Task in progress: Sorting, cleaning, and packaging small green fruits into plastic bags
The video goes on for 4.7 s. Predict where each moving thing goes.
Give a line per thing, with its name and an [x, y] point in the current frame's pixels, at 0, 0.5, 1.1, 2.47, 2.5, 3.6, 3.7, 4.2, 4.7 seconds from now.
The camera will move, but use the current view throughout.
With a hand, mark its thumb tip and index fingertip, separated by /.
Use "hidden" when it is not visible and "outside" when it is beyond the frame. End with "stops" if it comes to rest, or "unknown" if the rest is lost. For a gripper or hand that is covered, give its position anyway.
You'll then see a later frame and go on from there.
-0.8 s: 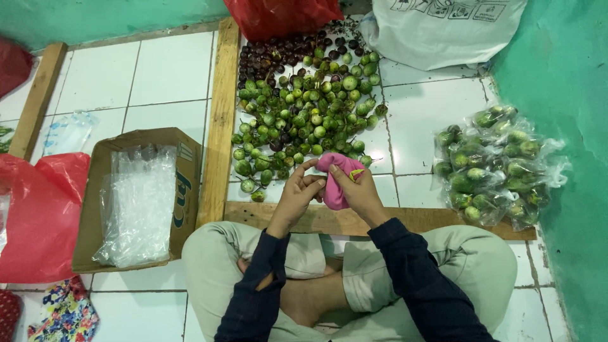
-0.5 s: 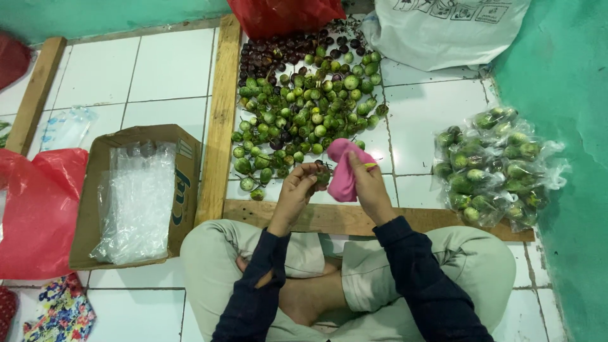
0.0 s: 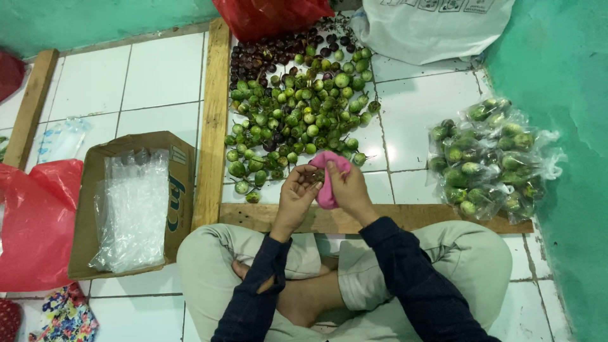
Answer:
pink cloth: [329, 177] [318, 169] [321, 172] [318, 169] [318, 169] [323, 178] [324, 177] [342, 156] [323, 173]
small round green fruit with stem: [316, 176] [309, 173] [315, 171] [310, 172] [309, 172] [312, 189] [314, 190] [313, 174] [312, 188]
left hand: [320, 184]/[315, 168] [310, 175]/[309, 165] [315, 172]/[315, 171] [309, 173]/[309, 164] [308, 173]/[308, 164] [310, 178]/[320, 182] [311, 175]/[322, 192] [304, 170]/[310, 170] [315, 173]/[317, 176]
right hand: [324, 168]/[327, 173] [311, 176]/[314, 164] [322, 169]/[322, 171] [301, 183]/[312, 169] [302, 181]/[314, 172] [310, 185]/[316, 174] [312, 183]/[318, 174] [341, 152]/[343, 167] [315, 175]/[320, 171]

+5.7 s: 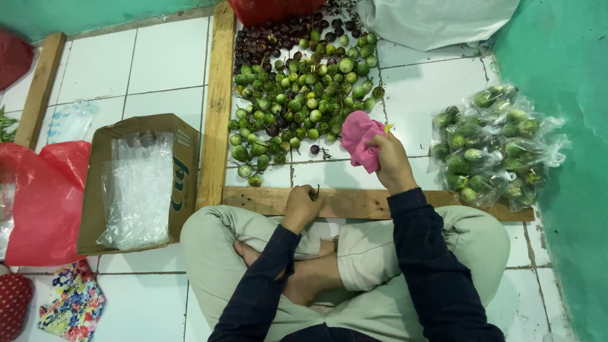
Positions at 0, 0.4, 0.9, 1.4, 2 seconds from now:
pink cloth: [361, 139] [372, 137] [318, 163] [332, 151] [329, 154]
left hand: [323, 198]/[316, 196] [324, 181]/[312, 177] [315, 157]/[310, 153] [288, 160]/[289, 160] [252, 167]/[251, 160]
right hand: [367, 143]/[372, 134] [367, 134]/[379, 122] [316, 167]/[319, 159] [337, 158]/[340, 151] [334, 158]/[335, 157]

